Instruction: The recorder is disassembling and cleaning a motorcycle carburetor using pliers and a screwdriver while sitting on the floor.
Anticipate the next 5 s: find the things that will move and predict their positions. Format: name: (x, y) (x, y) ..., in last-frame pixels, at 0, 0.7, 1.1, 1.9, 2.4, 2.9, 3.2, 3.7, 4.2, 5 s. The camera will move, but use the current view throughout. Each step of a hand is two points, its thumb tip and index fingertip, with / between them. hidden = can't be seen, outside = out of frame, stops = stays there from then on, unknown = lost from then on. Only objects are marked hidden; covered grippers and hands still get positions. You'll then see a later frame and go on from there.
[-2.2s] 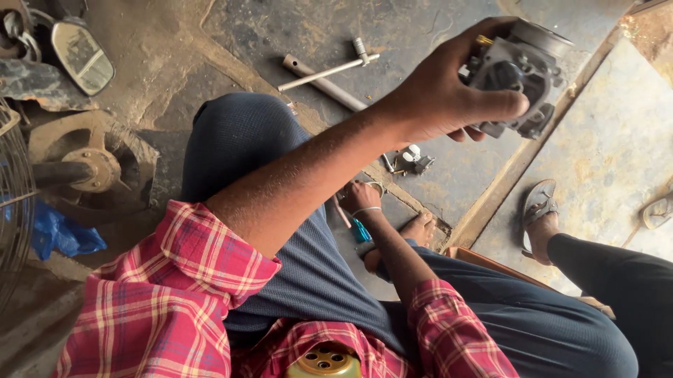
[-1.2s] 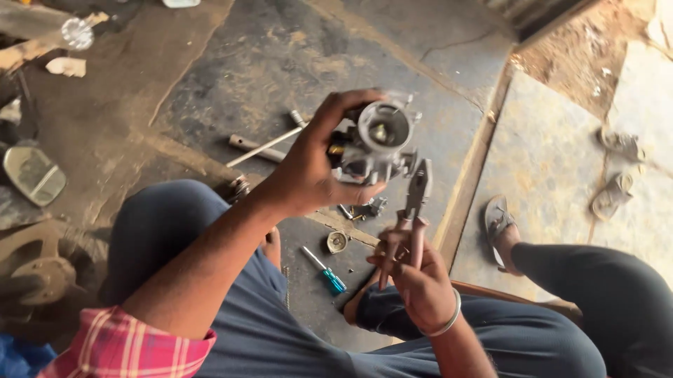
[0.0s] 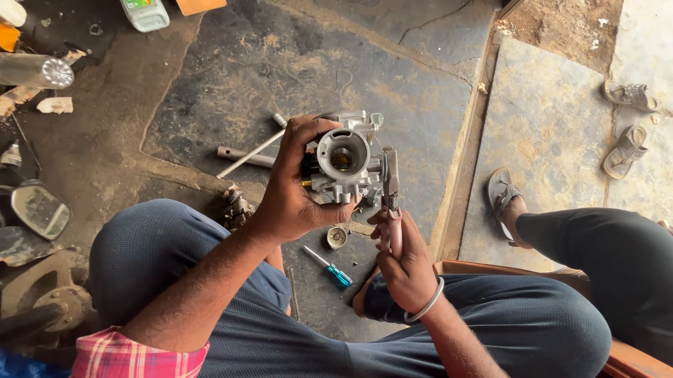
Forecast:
silver carburetor body: (344, 160) (331, 160) (332, 168) (202, 364) (168, 371) (190, 356) (193, 354) (189, 367) (202, 374) (316, 251)
pink-handled pliers: (391, 200) (380, 197) (377, 203) (295, 328) (280, 338) (280, 340) (280, 336) (272, 336) (238, 317) hidden
left hand: (356, 197)/(338, 126) (363, 194)/(318, 110) (357, 206)/(327, 125) outside/(168, 316) (223, 374)/(147, 338) (240, 367)/(141, 319) (237, 368)/(155, 317) outside/(168, 318) outside/(186, 319) (331, 261)/(316, 187)
right hand: (386, 255)/(374, 216) (382, 246)/(375, 210) (378, 250)/(368, 218) (326, 370)/(300, 320) (300, 352)/(294, 305) (299, 351)/(293, 308) (298, 344)/(290, 301) (291, 329)/(274, 285) (263, 309)/(226, 270) (336, 226)/(331, 216)

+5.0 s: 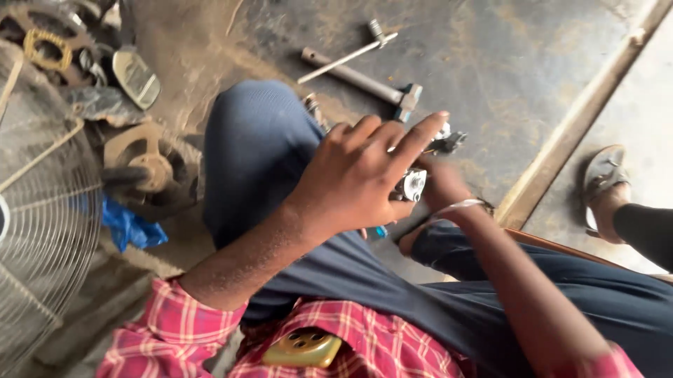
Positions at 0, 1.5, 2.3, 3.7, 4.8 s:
silver carburetor body: (411, 183) (477, 138) (488, 142) (470, 131) (480, 123)
left hand: (417, 198)/(440, 110) (488, 115)/(490, 98) (483, 119)/(508, 98) (462, 86)/(469, 103) (463, 80)/(482, 85)
right hand: (411, 169)/(407, 158) (486, 179)/(463, 195) (495, 174)/(482, 183) (462, 180)/(492, 146) (481, 180)/(518, 145)

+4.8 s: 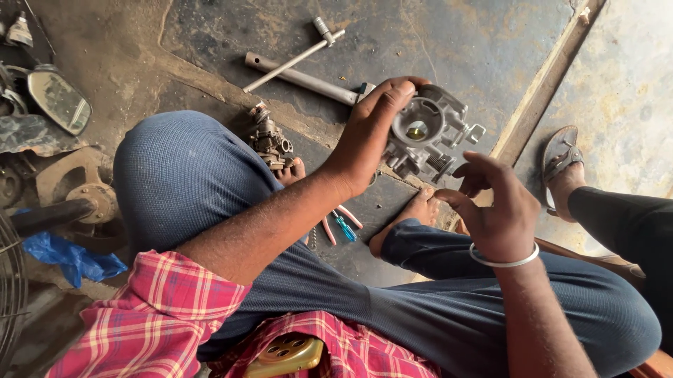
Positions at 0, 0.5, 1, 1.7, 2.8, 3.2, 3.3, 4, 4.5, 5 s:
silver carburetor body: (428, 132) (430, 157) (424, 175) (435, 161) (421, 141) (420, 141) (420, 140) (423, 139) (441, 151) (429, 171)
left hand: (404, 88)/(428, 88) (408, 106)/(443, 108) (410, 136)/(456, 137) (399, 97)/(454, 122) (421, 101)/(406, 106) (421, 104)/(405, 107) (421, 102)/(405, 107) (417, 107)/(415, 106) (435, 188)/(448, 76) (444, 232)/(444, 104)
right hand: (436, 190)/(471, 153) (416, 208)/(457, 189) (412, 224)/(447, 218) (423, 218)/(468, 199) (436, 186)/(451, 162) (436, 185)/(450, 161) (437, 184)/(451, 161) (448, 179)/(461, 155) (456, 193)/(476, 170) (445, 208)/(476, 195)

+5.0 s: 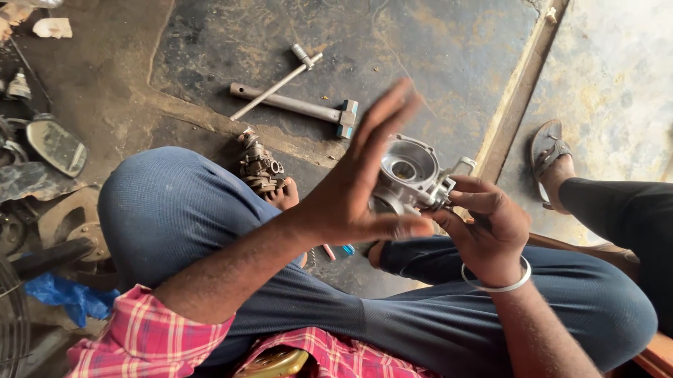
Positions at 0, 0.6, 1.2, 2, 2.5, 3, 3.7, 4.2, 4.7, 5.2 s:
silver carburetor body: (410, 178) (398, 170) (461, 200) (438, 179) (414, 194) (416, 199) (401, 129) (360, 97) (363, 94) (372, 107)
pink-handled pliers: (329, 251) (329, 251) (329, 251) (329, 251) (329, 251) (329, 251) (329, 251) (347, 226) (347, 200) (461, 177)
left hand: (420, 236)/(409, 116) (399, 172)/(398, 138) (470, 248)/(502, 154) (443, 226)/(455, 148) (421, 236)/(424, 162) (422, 242)/(428, 174) (428, 177)/(393, 103) (391, 127)/(359, 63) (400, 127)/(373, 66) (405, 143)/(382, 87)
right hand: (429, 213)/(457, 198) (426, 206)/(437, 185) (498, 210)/(478, 190) (476, 207)/(471, 208) (466, 211)/(461, 204) (458, 215)/(451, 210) (429, 178)/(423, 183) (346, 226)/(356, 219) (381, 209)/(372, 200) (476, 215)/(461, 185)

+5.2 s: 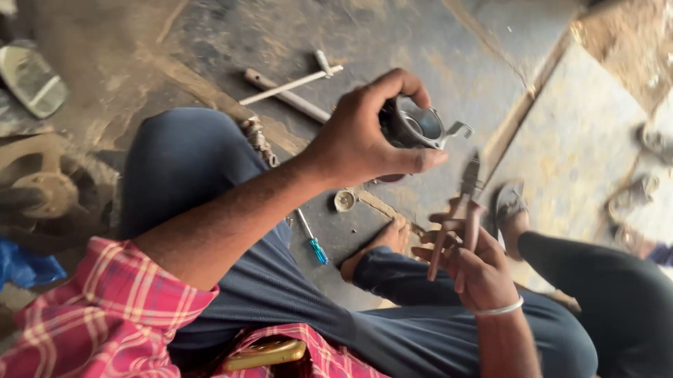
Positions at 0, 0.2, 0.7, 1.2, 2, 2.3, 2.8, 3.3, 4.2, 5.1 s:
silver carburetor body: (412, 126) (414, 125) (400, 144) (396, 150) (382, 122) (395, 138) (391, 154) (389, 153) (387, 115) (381, 131)
pink-handled pliers: (464, 208) (448, 205) (433, 237) (431, 234) (417, 207) (411, 236) (422, 242) (428, 249) (364, 219) (314, 193)
left hand: (438, 163)/(423, 111) (435, 163)/(423, 106) (399, 198)/(413, 131) (395, 201)/(411, 132) (399, 152)/(382, 102) (398, 186)/(407, 116) (387, 212)/(409, 136) (381, 212)/(405, 136) (408, 153)/(391, 94) (403, 168)/(385, 116)
right hand: (461, 247)/(449, 218) (458, 267)/(435, 232) (476, 309)/(422, 260) (466, 302)/(420, 269) (427, 258)/(411, 221) (452, 298)/(404, 259) (465, 303)/(413, 268) (469, 313)/(430, 292) (368, 252)/(367, 241) (391, 211)/(390, 188)

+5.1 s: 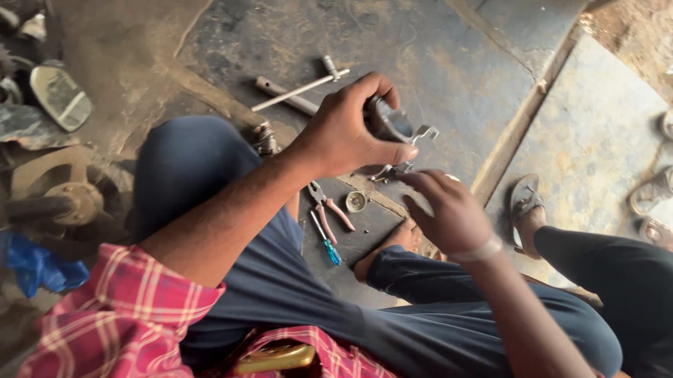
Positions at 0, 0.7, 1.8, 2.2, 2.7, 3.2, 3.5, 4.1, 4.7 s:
silver carburetor body: (390, 124) (440, 186) (439, 185) (438, 186) (437, 187) (436, 186) (436, 187) (435, 189) (435, 171)
left hand: (414, 159)/(394, 108) (451, 207)/(438, 166) (450, 205)/(436, 165) (451, 205)/(437, 165) (452, 209)/(436, 168) (450, 204)/(436, 166) (450, 203)/(436, 168) (449, 199)/(435, 169) (449, 176)/(432, 148)
right hand: (404, 203)/(402, 181) (466, 223)/(473, 220) (470, 221)/(474, 217) (462, 225)/(472, 215) (460, 224)/(467, 219) (464, 229)/(475, 215) (459, 226)/(471, 213) (467, 227)/(477, 217) (514, 213)/(514, 217)

